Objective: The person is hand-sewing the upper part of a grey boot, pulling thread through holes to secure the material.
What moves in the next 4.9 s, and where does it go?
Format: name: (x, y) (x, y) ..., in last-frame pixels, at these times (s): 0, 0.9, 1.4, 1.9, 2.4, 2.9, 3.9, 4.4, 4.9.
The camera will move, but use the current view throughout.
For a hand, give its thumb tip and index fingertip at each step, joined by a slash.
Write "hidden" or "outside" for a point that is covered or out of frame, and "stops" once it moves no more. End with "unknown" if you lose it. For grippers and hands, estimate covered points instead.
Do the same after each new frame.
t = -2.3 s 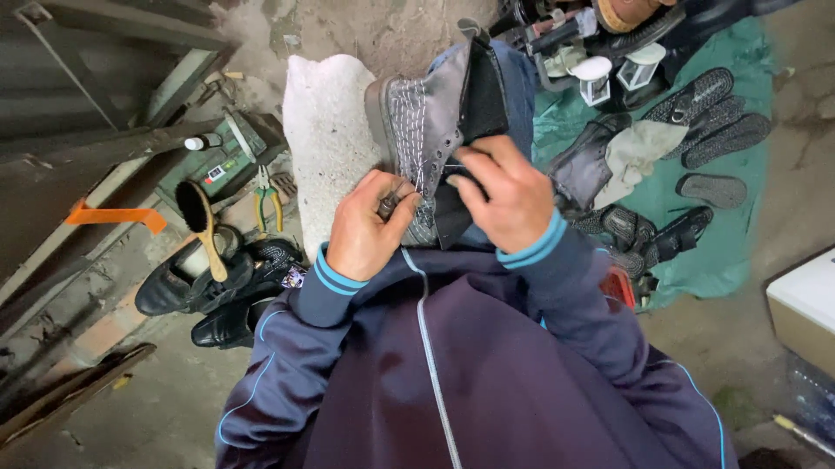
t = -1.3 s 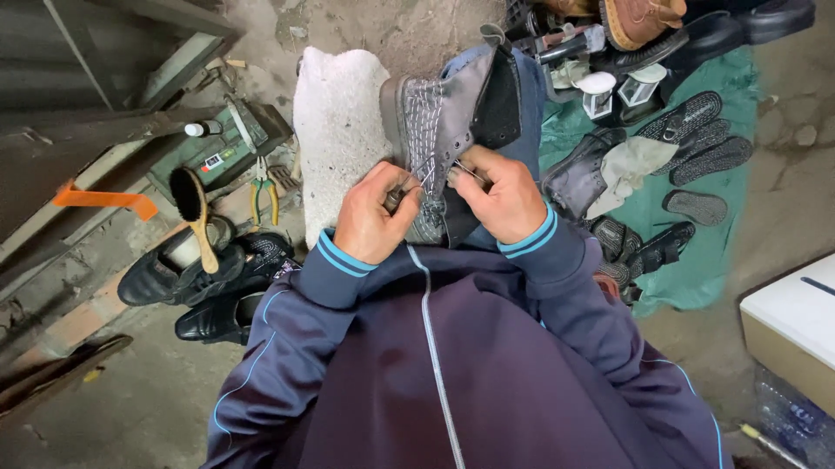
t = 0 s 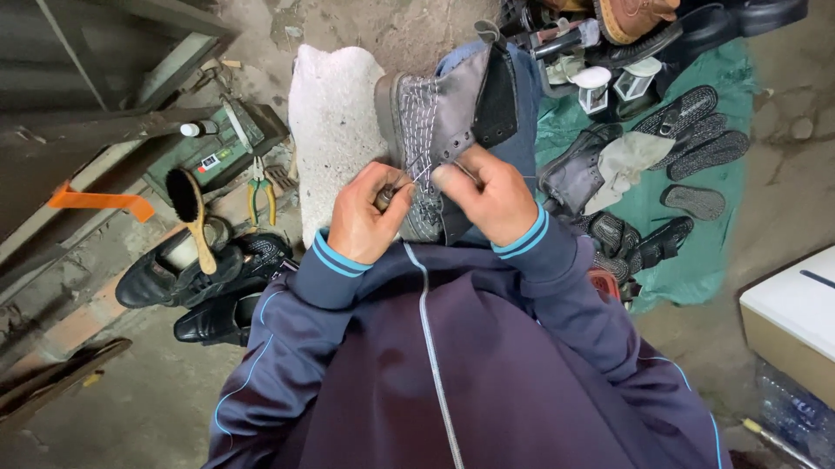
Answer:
hooked sewing awl: (390, 193) (396, 196) (397, 197) (397, 194) (405, 191) (412, 186) stops
white sewing thread: (424, 172) (429, 175) (428, 175) (428, 172) (430, 166) (433, 164) (451, 175) stops
left hand: (408, 187)/(406, 188) (392, 209)/(412, 184) (396, 208)/(415, 185) (396, 208)/(415, 185) (397, 206)/(426, 180) (401, 203)/(431, 171) (409, 189)/(418, 176) stops
right hand: (435, 164)/(441, 173) (447, 183)/(460, 194) (447, 181)/(460, 193) (446, 181)/(459, 192) (446, 176)/(464, 197) (445, 166)/(455, 193) (470, 170)/(466, 174) (471, 178)/(460, 173) (467, 173)/(457, 166)

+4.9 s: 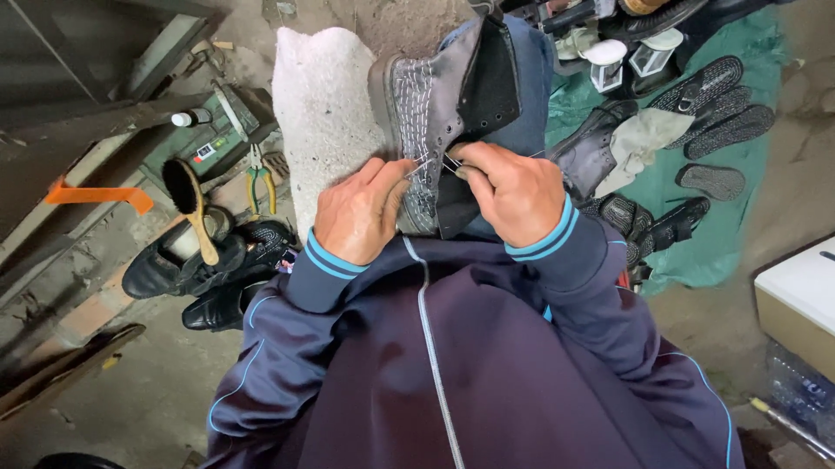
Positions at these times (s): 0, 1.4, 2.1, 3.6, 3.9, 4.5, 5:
hooked sewing awl: (404, 176) (395, 184) (375, 227) (389, 171) (387, 187) (377, 175) (414, 152)
white sewing thread: (450, 162) (413, 163) (410, 171) (424, 160) (418, 159) (415, 157) (428, 141)
left hand: (407, 181)/(414, 170) (402, 188)/(390, 192) (376, 236)/(389, 231) (424, 159)/(428, 160) (418, 179)/(414, 196) (390, 167)/(401, 162) (413, 157)/(421, 144)
right hand: (467, 164)/(456, 157) (429, 185)/(428, 136) (442, 158)/(430, 121) (443, 146)/(442, 161) (451, 137)/(453, 170) (446, 152)/(447, 169) (450, 152)/(449, 166)

